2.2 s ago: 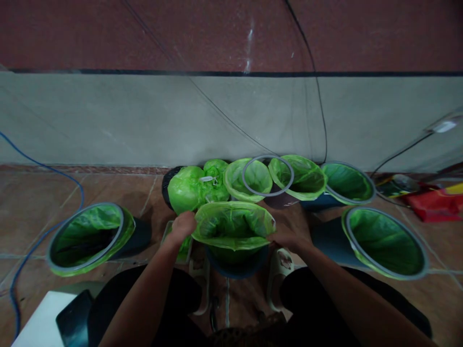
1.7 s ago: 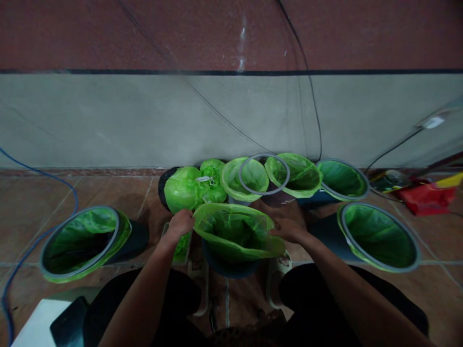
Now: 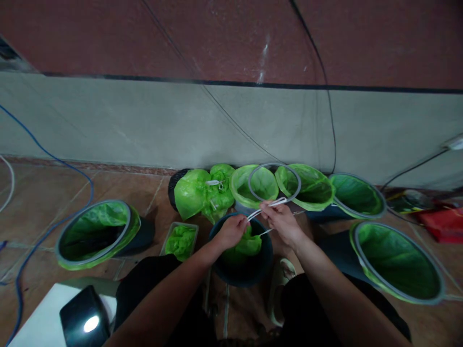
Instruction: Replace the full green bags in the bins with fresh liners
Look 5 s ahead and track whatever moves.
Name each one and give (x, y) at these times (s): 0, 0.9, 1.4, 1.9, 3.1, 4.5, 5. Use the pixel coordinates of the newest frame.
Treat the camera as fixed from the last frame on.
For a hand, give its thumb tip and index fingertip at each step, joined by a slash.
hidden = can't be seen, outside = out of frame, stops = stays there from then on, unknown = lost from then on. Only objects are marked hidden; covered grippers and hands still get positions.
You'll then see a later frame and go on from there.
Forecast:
green drawstring trash bag: (242, 247) (240, 243) (236, 256) (238, 251) (237, 253) (237, 244) (238, 243)
left hand: (246, 219)/(248, 228) (237, 215)/(239, 223) (253, 233)/(256, 235) (255, 240)/(253, 247) (245, 234)/(250, 235) (234, 224)/(235, 227) (237, 220)/(236, 228)
right hand: (258, 207)/(260, 210) (260, 223)/(272, 245) (245, 242)/(254, 253) (263, 204)/(264, 208) (250, 230)/(247, 231) (258, 218)/(261, 227) (256, 219)/(259, 230)

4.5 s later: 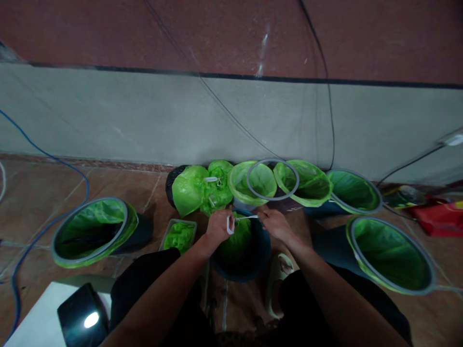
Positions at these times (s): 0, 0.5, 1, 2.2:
left hand: (232, 221)/(233, 223) (236, 216)/(234, 225) (246, 219)/(244, 221) (241, 222)/(241, 220)
right hand: (256, 215)/(259, 224) (254, 216)/(257, 226) (246, 218)/(251, 228) (248, 225)/(247, 228)

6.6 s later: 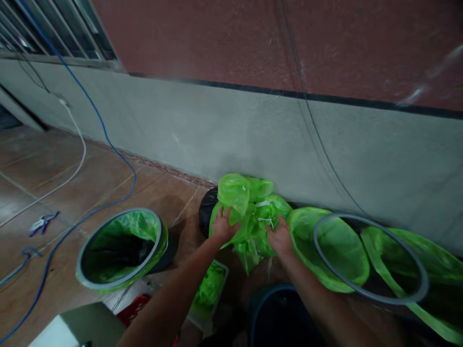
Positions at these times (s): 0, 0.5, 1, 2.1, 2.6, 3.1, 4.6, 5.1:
green drawstring trash bag: (239, 196) (239, 195) (235, 198) (231, 207) stops
fresh green bin liner: hidden hidden hidden (206, 281) (249, 323) hidden outside outside
left hand: (238, 225)/(228, 209) (244, 221)/(242, 201) (233, 218)/(239, 208) (206, 307)/(201, 276) (207, 310)/(204, 297) outside/(377, 314) unknown

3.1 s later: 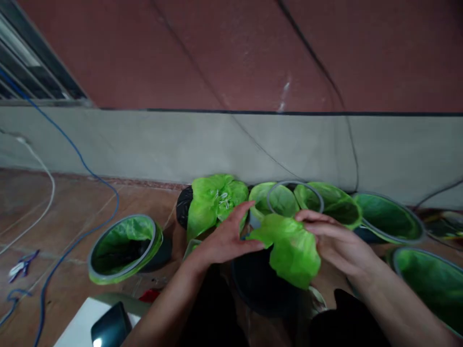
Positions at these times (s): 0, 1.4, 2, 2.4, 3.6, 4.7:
fresh green bin liner: (291, 247) (310, 237) (288, 220) (302, 232) (291, 231) (281, 218)
right hand: (302, 226)/(296, 220) (314, 230)/(293, 220) (314, 233)/(313, 235) (352, 221)/(351, 225) (357, 238)/(343, 219) (369, 227)/(369, 224)

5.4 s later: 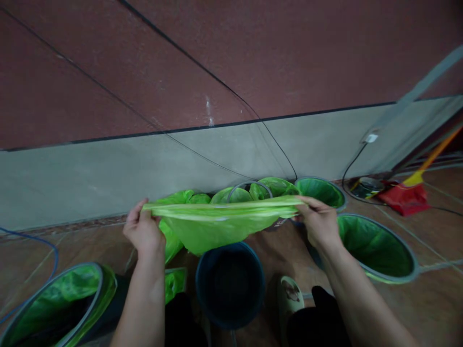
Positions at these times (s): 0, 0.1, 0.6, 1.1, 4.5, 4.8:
fresh green bin liner: (221, 222) (234, 209) (225, 206) (230, 220) (235, 280) (233, 285)
left hand: (146, 209)/(141, 202) (128, 209)/(112, 197) (165, 228)/(167, 220) (199, 222)/(208, 226) (196, 253)/(199, 251) (199, 260)/(202, 257)
right hand: (298, 200)/(296, 200) (350, 201)/(343, 189) (290, 240)/(285, 239) unknown

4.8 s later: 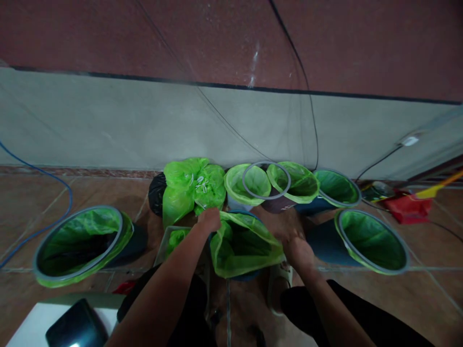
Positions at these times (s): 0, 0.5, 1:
left hand: (215, 222)/(217, 219) (232, 225)/(238, 210) (239, 216)/(242, 212)
right hand: (281, 239)/(281, 237) (246, 227)/(243, 230) (257, 220)/(256, 223)

